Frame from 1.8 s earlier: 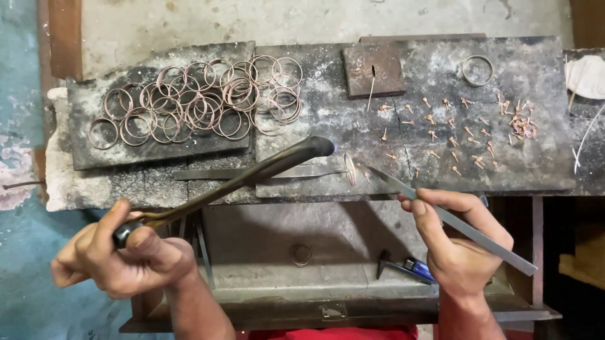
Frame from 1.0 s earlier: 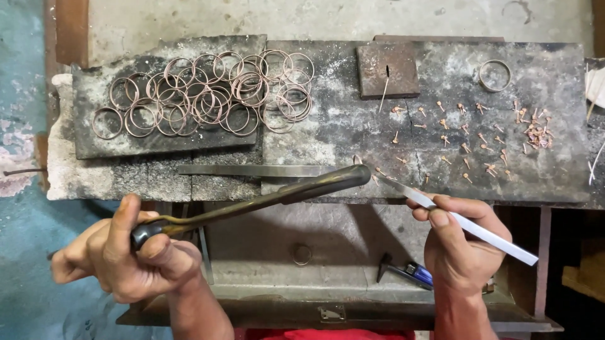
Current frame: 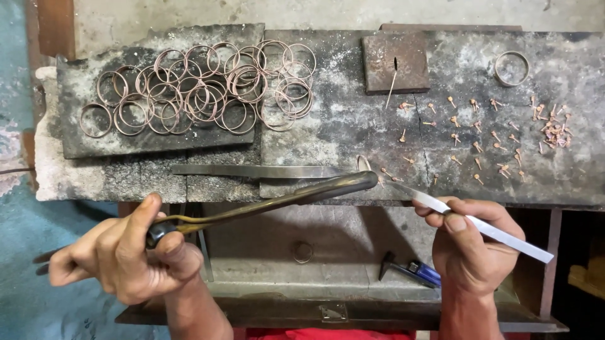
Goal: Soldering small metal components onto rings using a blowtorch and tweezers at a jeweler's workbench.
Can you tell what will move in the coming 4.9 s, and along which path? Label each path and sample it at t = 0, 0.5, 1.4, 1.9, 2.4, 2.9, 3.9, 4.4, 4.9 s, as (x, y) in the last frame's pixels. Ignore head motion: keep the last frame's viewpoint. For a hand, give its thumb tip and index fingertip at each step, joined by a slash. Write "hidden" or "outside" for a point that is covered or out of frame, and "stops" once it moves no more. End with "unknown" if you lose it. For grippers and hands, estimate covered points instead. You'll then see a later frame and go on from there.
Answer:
brass blowtorch: (260, 207) (243, 208) (251, 220) (249, 220) (250, 221) stops
left hand: (166, 240)/(153, 202) (141, 259)/(131, 211) (135, 265)/(121, 215) (133, 265)/(117, 215) (136, 266)/(117, 217) stops

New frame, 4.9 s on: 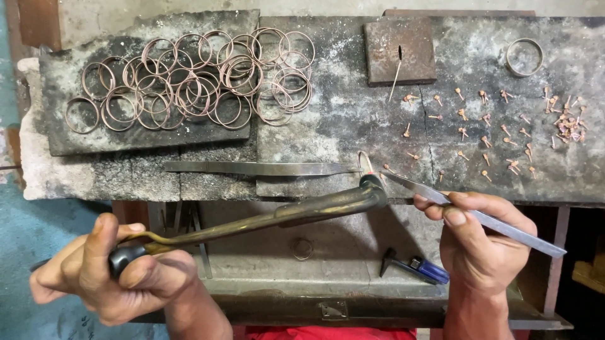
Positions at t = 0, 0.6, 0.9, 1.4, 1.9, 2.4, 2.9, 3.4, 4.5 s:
brass blowtorch: (250, 224) (232, 211) (225, 206) (208, 195) (239, 77) (355, 69) (356, 73) (358, 84) (366, 85)
long steel tweezers: (473, 212) (473, 212) (473, 212) (480, 219) (447, 214) (460, 242) (404, 265) (449, 222) (456, 212)
copper ring: (365, 165) (365, 165) (365, 165) (365, 165) (365, 165) (384, 163) (362, 175) (363, 164) (365, 166)
left hand: (127, 271)/(108, 218) (114, 269)/(87, 222) (106, 267)/(79, 218) (119, 267)/(44, 217) (212, 170)/(186, 162) (284, 176)/(270, 161) (284, 180)/(270, 157) (285, 181)/(273, 168) (287, 185)/(275, 164)
right hand: (451, 215)/(458, 201) (452, 216)/(457, 200) (452, 216)/(459, 200) (459, 213)/(471, 188) (416, 204)/(430, 187) (435, 210)/(443, 208) (389, 235)/(392, 233) (436, 209)/(424, 198) (429, 194)/(424, 188)

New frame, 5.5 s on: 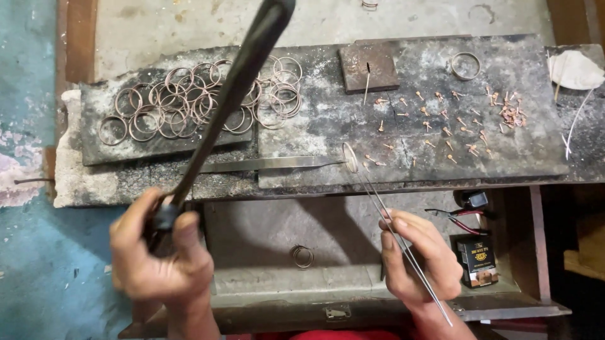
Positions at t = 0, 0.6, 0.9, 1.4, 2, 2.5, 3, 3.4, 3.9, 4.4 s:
brass blowtorch: (217, 121) (256, 199) (263, 211) (256, 207) (235, 188) (209, 186) (253, 200) (254, 200) stops
long steel tweezers: (406, 250) (404, 246) (404, 245) (396, 249) (482, 137) (463, 108) (440, 189) stops
left hand: (189, 218)/(150, 195) (179, 256)/(165, 236) (187, 258)/(174, 239) (179, 258)/(164, 238) (146, 241)/(121, 213) (119, 243)/(103, 216) (163, 247)/(134, 208) (161, 246)/(131, 201) (159, 246)/(130, 202) (158, 245)/(135, 200)
right hand: (389, 234)/(396, 223) (386, 233)/(393, 221) (387, 234)/(394, 221) (382, 233)/(386, 224) (441, 122)/(445, 109) (424, 95)/(425, 89) (429, 191)/(436, 178) (426, 195)/(434, 180) stops

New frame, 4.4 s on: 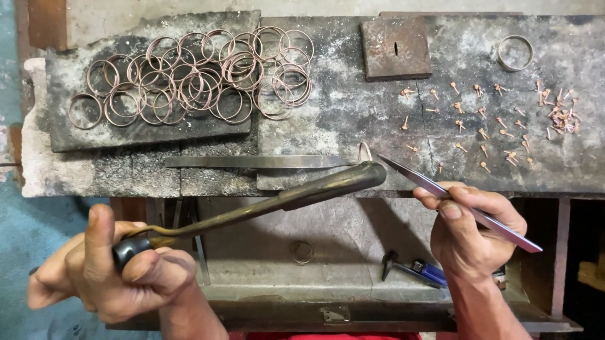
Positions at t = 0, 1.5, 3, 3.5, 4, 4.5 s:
brass blowtorch: (252, 211) (224, 189) (215, 180) (215, 181) (217, 184) (220, 184)
long steel tweezers: (459, 203) (498, 187) (477, 245) (479, 211) (448, 229) (431, 227)
small copper stud: (385, 170) (385, 170) (381, 171) (361, 165) stops
left hand: (126, 268)/(102, 206) (114, 257)/(73, 205) (107, 249)/(80, 196) (107, 245)/(80, 195) (110, 245)/(85, 194) (110, 245)/(87, 197)
right hand: (446, 209)/(458, 193) (470, 174)/(480, 163) (446, 225)/(453, 219) (435, 204)/(440, 195) (438, 223)/(440, 210) (422, 219)/(426, 208)

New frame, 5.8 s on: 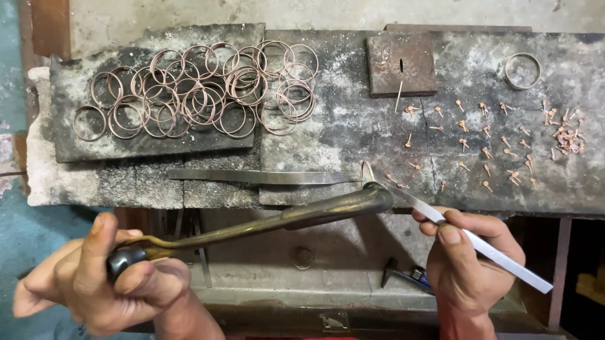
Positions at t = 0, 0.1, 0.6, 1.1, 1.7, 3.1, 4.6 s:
brass blowtorch: (253, 227) (255, 226) (256, 225) (253, 226) (252, 228) (252, 230) (220, 209)
left hand: (124, 277)/(107, 218) (124, 275)/(109, 216) (128, 274)/(105, 211) (128, 278)/(99, 216) (129, 274)/(100, 219) (130, 279)/(100, 221) (102, 279)/(64, 221)

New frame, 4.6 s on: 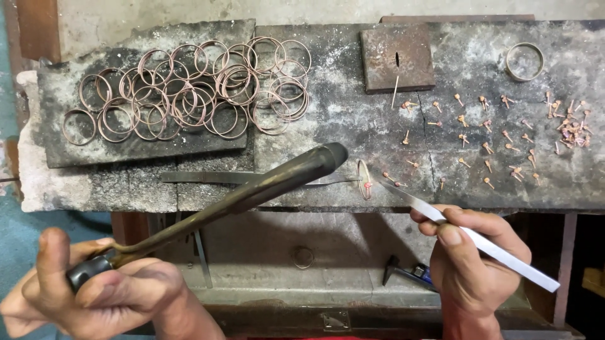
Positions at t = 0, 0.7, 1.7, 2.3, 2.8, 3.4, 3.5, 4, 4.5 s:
brass blowtorch: (210, 213) (242, 239) (248, 236) (248, 233) (244, 232) (223, 217) (215, 210) (180, 208) (154, 192)
long steel tweezers: (471, 236) (472, 236) (470, 233) (470, 234) (470, 234) (479, 238) (475, 238) (551, 219) outside
copper ring: (364, 179) (364, 179) (364, 179) (364, 179) (364, 179) (364, 179) (364, 179) (422, 147) outside
left hand: (87, 291)/(47, 231) (122, 290)/(91, 236) (123, 289)/(91, 229) (122, 288)/(90, 227) (121, 288)/(84, 231) (100, 287)/(63, 228) (92, 286)/(62, 225) (55, 302)/(30, 237) (42, 283)/(36, 229)
right hand: (445, 232)/(455, 217) (449, 233)/(460, 217) (447, 229)/(457, 216) (446, 230)/(457, 217) (447, 231)/(457, 217) (466, 230)/(462, 214) (454, 224)/(450, 212) (502, 167)/(509, 162) outside

